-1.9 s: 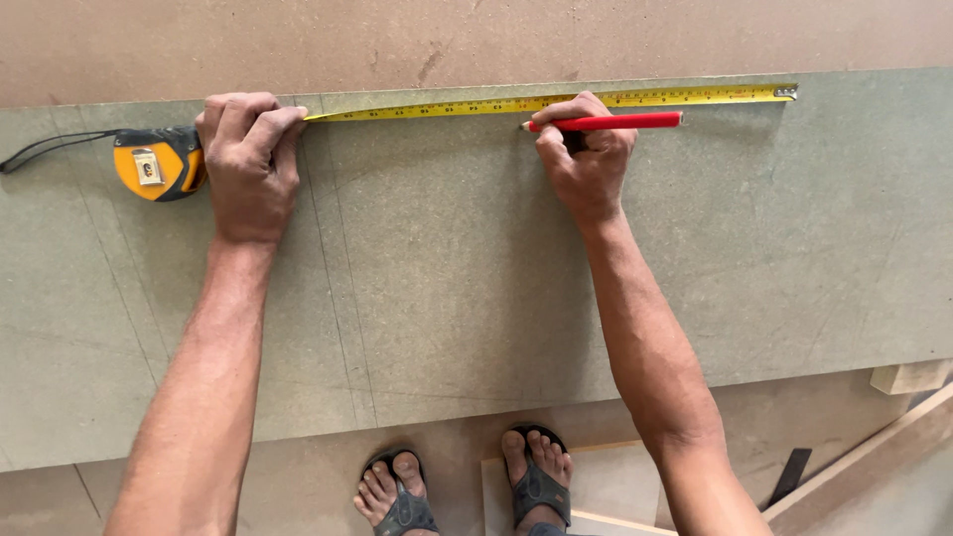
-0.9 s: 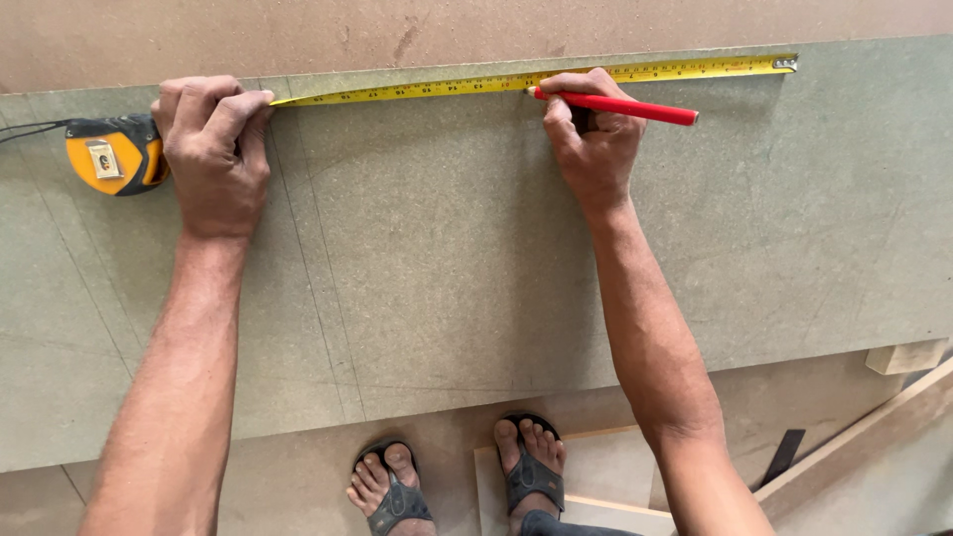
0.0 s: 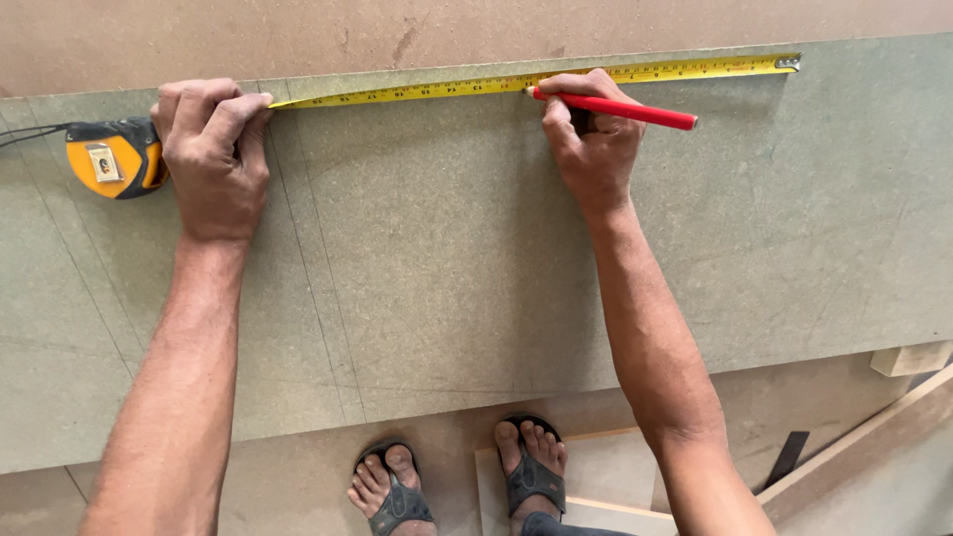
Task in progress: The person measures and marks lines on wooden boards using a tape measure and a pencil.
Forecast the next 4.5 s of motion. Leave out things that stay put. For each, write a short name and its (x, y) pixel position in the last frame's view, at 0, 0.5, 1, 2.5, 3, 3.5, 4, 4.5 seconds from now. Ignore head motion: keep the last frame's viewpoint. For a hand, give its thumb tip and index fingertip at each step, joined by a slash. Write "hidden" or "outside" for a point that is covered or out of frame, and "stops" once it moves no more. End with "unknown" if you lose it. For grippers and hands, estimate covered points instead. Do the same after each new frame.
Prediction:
orange tape measure with yellow blade: (115, 159) (111, 160) (112, 155) (303, 136) (274, 154) stops
red pencil: (615, 107) (613, 106) (579, 96) (732, 50) (623, 103) (593, 107) (588, 109) (586, 111)
left hand: (265, 112)/(265, 109) (261, 115)/(261, 109) (262, 110)/(260, 102) (432, 89)/(426, 74) (412, 104)/(406, 95) (405, 109)/(402, 99) stops
right hand: (556, 100)/(546, 91) (556, 103)/(542, 96) (568, 68)/(572, 47) (733, 40)/(730, 23) (620, 72)/(620, 57) (592, 83)/(589, 80) stops

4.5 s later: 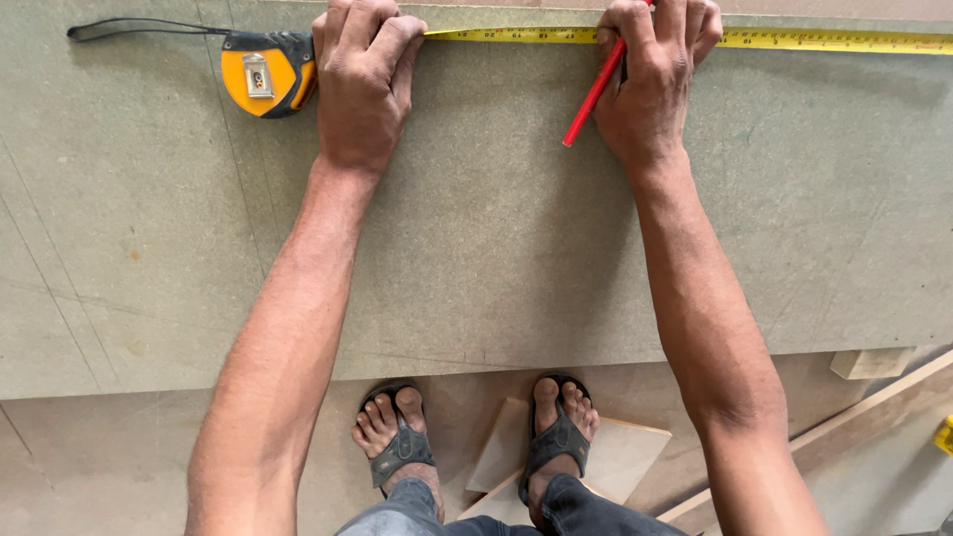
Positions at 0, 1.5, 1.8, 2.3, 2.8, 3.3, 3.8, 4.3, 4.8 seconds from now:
orange tape measure with yellow blade: (268, 74) (260, 77) (256, 71) (254, 63) (249, 65) (257, 73) (262, 79) stops
red pencil: (608, 71) (677, 96) (767, 69) (813, 63) (781, 79) (774, 73) (747, 75) (738, 78) (734, 81)
left hand: (418, 38)/(417, 26) (405, 41)/(402, 28) (400, 38)/(400, 27) (400, 34)/(397, 23) (398, 35)/(395, 26) (394, 49)/(395, 38) (381, 63)/(390, 55) (383, 61)/(390, 58) (378, 69)/(385, 63)
right hand: (621, 41)/(609, 37) (658, 29)/outside (723, 39)/(697, 27) (758, 36)/(743, 27) (715, 59)/(709, 46) (699, 64)/(700, 51) (687, 66)/(680, 53) (681, 69)/(672, 60) (678, 74)/(670, 66)

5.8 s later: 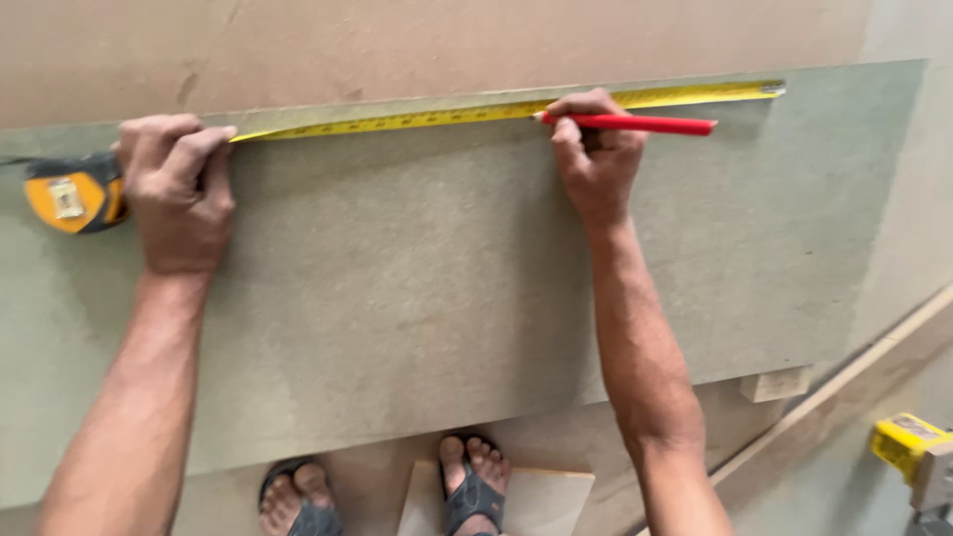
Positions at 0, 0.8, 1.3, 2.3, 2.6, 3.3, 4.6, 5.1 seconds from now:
orange tape measure with yellow blade: (74, 195) (66, 197) (62, 199) (59, 184) (38, 182) (138, 186) (131, 195) (132, 193)
red pencil: (625, 122) (605, 129) (603, 132) (587, 125) (567, 120) (626, 123) (492, 138) (491, 141)
left hand: (216, 144)/(220, 140) (207, 148)/(216, 146) (203, 149)/(211, 148) (211, 129)/(209, 122) (196, 137)/(197, 131) (269, 138)/(263, 131) stops
right hand: (564, 118)/(554, 112) (550, 122)/(539, 116) (548, 125)/(535, 119) (580, 87)/(574, 60) (546, 100)/(548, 79) (621, 100)/(612, 86) (480, 100)/(471, 96) (480, 108)/(469, 101)

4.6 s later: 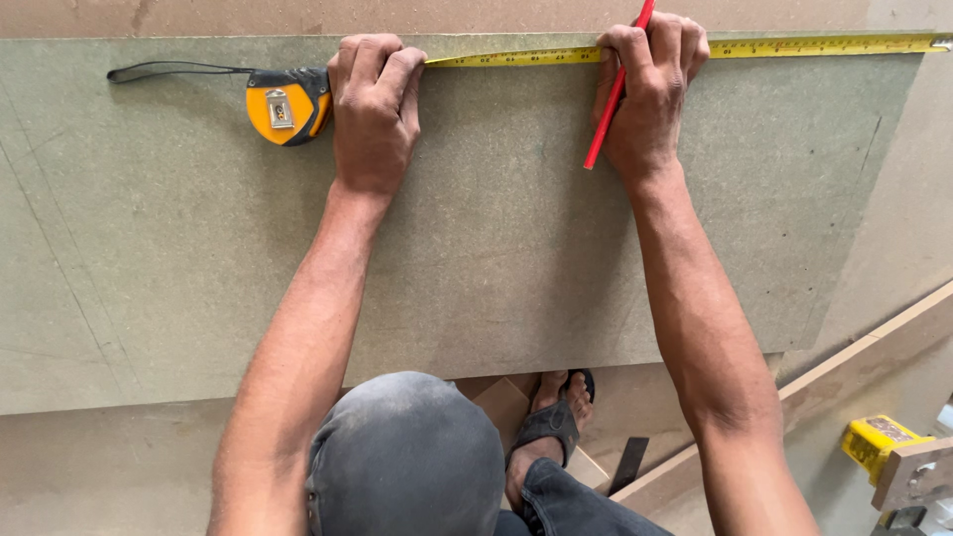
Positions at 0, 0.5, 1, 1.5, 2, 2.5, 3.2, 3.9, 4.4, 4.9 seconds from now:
red pencil: (618, 85) (617, 88) (617, 88) (675, 84) (793, 85) (799, 101) (787, 93) (751, 109) stops
left hand: (420, 63)/(420, 54) (419, 64)/(420, 52) (421, 62)/(421, 50) (409, 69)/(416, 56) (419, 62)/(425, 59) (421, 62)/(426, 55) (399, 73)/(410, 69) (405, 83)/(414, 75) (403, 86)/(411, 82) (401, 88)/(409, 85)
right hand: (611, 49)/(607, 41) (610, 57)/(605, 46) (611, 55)/(606, 44) (659, 42)/(649, 19) (717, 71)/(721, 58) (724, 83)/(728, 70) (715, 78)/(713, 67) (697, 97)/(695, 85) stops

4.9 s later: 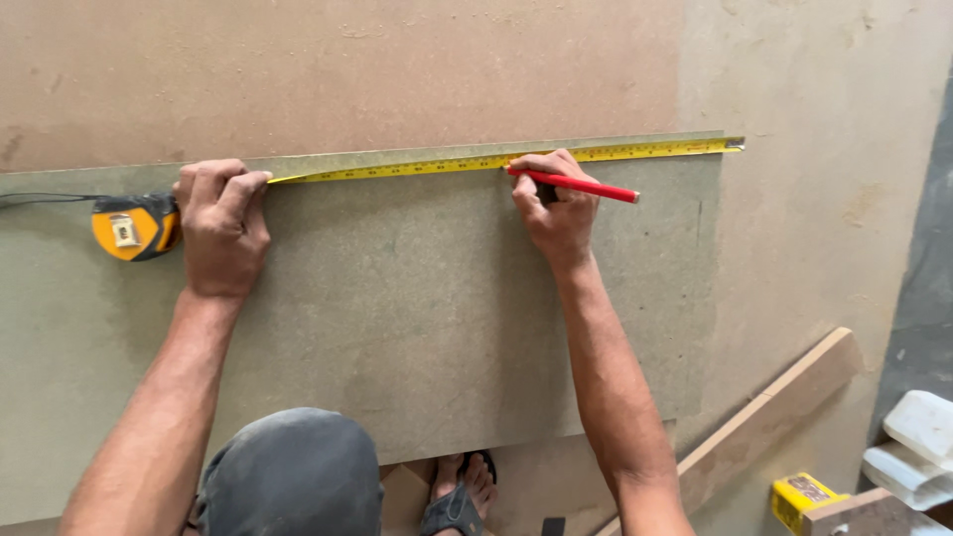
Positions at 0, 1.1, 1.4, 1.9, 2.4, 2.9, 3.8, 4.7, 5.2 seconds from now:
orange tape measure with yellow blade: (134, 228) (130, 227) (127, 224) (128, 228) (130, 229) (124, 225) (207, 217) (284, 218) (279, 222)
red pencil: (573, 183) (592, 175) (594, 174) (593, 173) (594, 176) (601, 185) (635, 154) (600, 158) (516, 169)
left hand: (258, 185)/(262, 183) (250, 185)/(257, 183) (248, 185)/(255, 182) (247, 186)/(254, 184) (250, 187)/(256, 184) (244, 187)/(251, 184) (331, 169)/(329, 169) (398, 170)/(395, 164) (388, 172)/(385, 166)
right hand: (528, 173)/(520, 163) (546, 171)/(539, 163) (547, 170)/(539, 161) (547, 172)/(538, 165) (545, 173)/(536, 165) (572, 149)/(572, 135) (627, 125)/(624, 123) (598, 130)/(596, 116) (501, 145)/(500, 141)

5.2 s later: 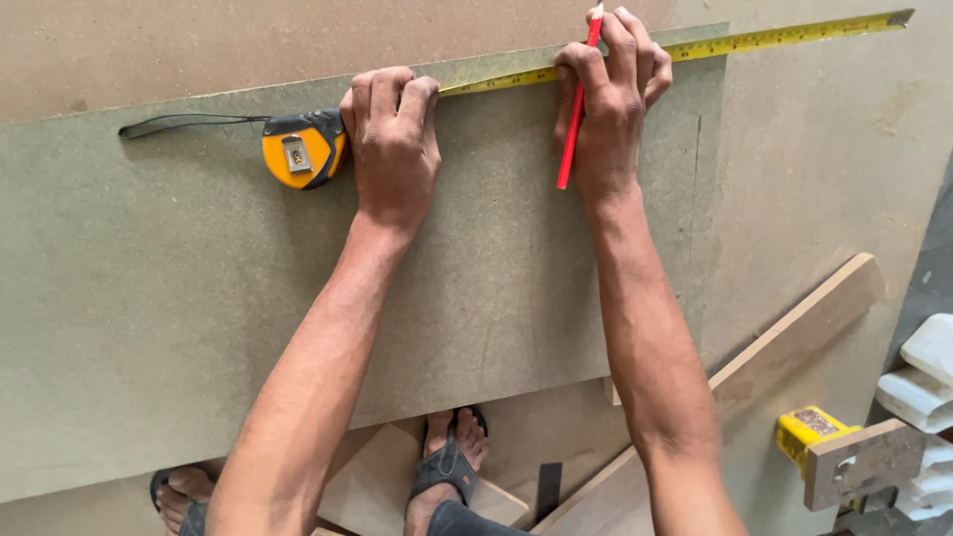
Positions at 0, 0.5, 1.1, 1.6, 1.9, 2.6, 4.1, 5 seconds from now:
orange tape measure with yellow blade: (304, 150) (301, 153) (298, 144) (294, 142) (294, 145) (278, 163) (294, 131) (287, 135)
red pencil: (579, 95) (579, 102) (574, 109) (573, 105) (572, 104) (784, 114) (758, 80) (759, 87)
left hand: (432, 93)/(430, 86) (418, 103)/(430, 81) (440, 92)/(438, 82) (437, 88)/(437, 78) (436, 90)/(438, 80) (409, 121)/(424, 113) (412, 97)/(422, 98) (406, 101)/(419, 96)
right hand: (563, 64)/(565, 60) (563, 68)/(566, 66) (557, 68)/(562, 70) (552, 64)/(557, 63) (551, 64)/(556, 63) (705, 105)/(705, 90) (693, 77)/(684, 65) (692, 83)/(682, 71)

